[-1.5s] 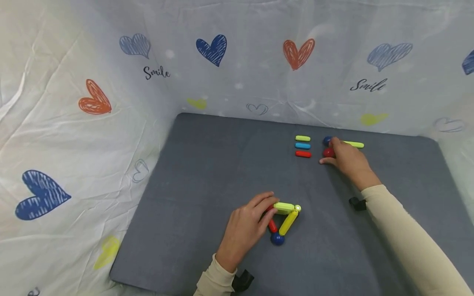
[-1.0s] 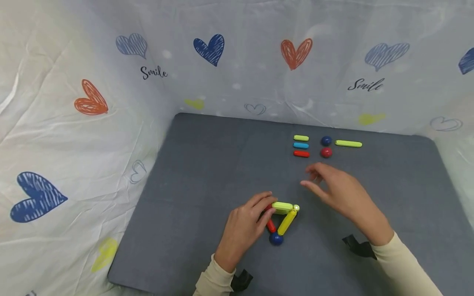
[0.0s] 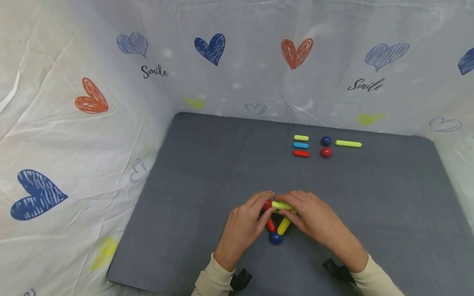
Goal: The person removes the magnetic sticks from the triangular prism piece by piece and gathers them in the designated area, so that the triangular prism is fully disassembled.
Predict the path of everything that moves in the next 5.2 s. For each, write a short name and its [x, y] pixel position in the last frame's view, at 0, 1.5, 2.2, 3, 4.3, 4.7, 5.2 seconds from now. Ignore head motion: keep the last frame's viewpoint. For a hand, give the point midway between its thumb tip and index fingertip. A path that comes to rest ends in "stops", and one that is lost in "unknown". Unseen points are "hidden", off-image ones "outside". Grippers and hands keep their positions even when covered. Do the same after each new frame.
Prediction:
short lime-green magnetic stick: [281, 205] [281, 203] [304, 171] [301, 164] stops
right hand: [276, 209] [275, 205] [298, 174] [297, 165] [293, 190] [294, 211] [294, 213]

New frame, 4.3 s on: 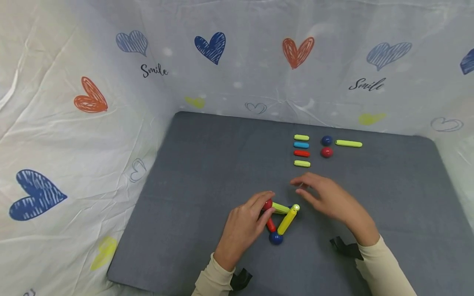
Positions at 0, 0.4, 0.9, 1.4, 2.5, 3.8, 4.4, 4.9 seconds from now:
short lime-green magnetic stick: [296, 207] [296, 207] [299, 208] [304, 210] [305, 210] [301, 173] stops
right hand: [293, 190] [294, 211] [294, 213] [301, 213] [297, 214] [299, 174] [299, 175] [289, 196]

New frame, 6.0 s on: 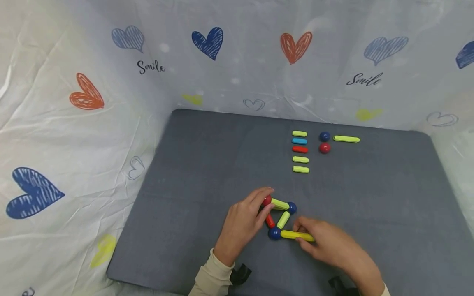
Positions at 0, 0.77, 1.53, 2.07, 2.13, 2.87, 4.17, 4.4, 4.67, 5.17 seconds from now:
long yellow magnetic stick: [297, 236] [291, 235] [299, 232] [339, 181] [342, 175] [344, 150] [351, 150] stops
left hand: [272, 200] [273, 200] [272, 200] [272, 200] [272, 200] [265, 201] [264, 206] stops
right hand: [293, 239] [279, 237] [289, 232] [332, 185] [336, 179] [339, 151] [297, 169] [267, 197] [260, 203] [262, 203]

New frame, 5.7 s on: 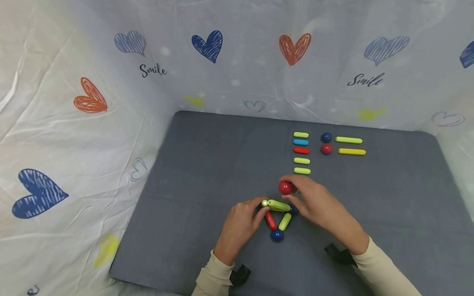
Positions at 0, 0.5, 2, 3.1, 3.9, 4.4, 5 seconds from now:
red magnetic ball: [286, 187] [323, 175] [327, 164] stops
long lime-green magnetic stick: [278, 205] [278, 205] [278, 205] [278, 204] [284, 201] [289, 200] [331, 178]
right hand: [282, 191] [318, 179] [325, 167] [279, 210] [283, 207] [287, 207] [331, 184]

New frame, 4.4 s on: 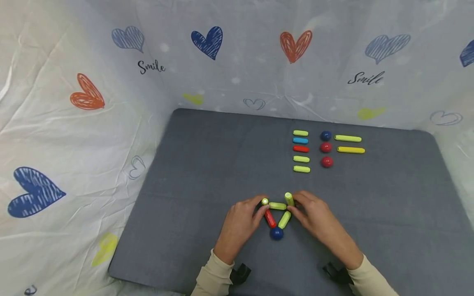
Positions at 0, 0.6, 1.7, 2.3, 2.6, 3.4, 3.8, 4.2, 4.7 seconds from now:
long lime-green magnetic stick: [290, 199] [331, 176] [352, 162] stops
short lime-green magnetic stick: [264, 201] [264, 201] [264, 201] [264, 201] [264, 201] [265, 204] [269, 208] [295, 186] [300, 179]
right hand: [287, 206] [331, 183] [359, 165] [353, 164] [317, 171] [261, 206] [267, 210] [293, 189] [300, 182]

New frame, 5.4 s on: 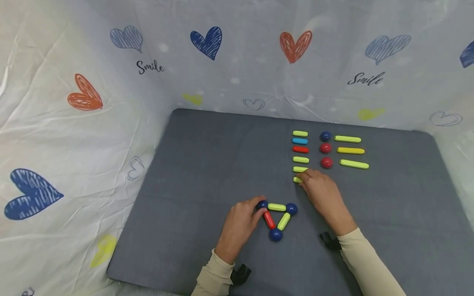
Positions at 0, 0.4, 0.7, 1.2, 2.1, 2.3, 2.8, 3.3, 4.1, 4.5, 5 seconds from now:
dark blue magnetic ball: [292, 209] [292, 209] [292, 209] [291, 210] [298, 208] [310, 201] [328, 179] stops
short lime-green magnetic stick: [284, 221] [284, 221] [284, 221] [284, 221] [284, 221] [284, 221] [284, 221] [284, 221] [285, 222] [285, 228] [290, 231]
right hand: [297, 181] [298, 182] [291, 195] [286, 213] [294, 210] [304, 202] [323, 181] [325, 178] [285, 219] [281, 236] [284, 235]

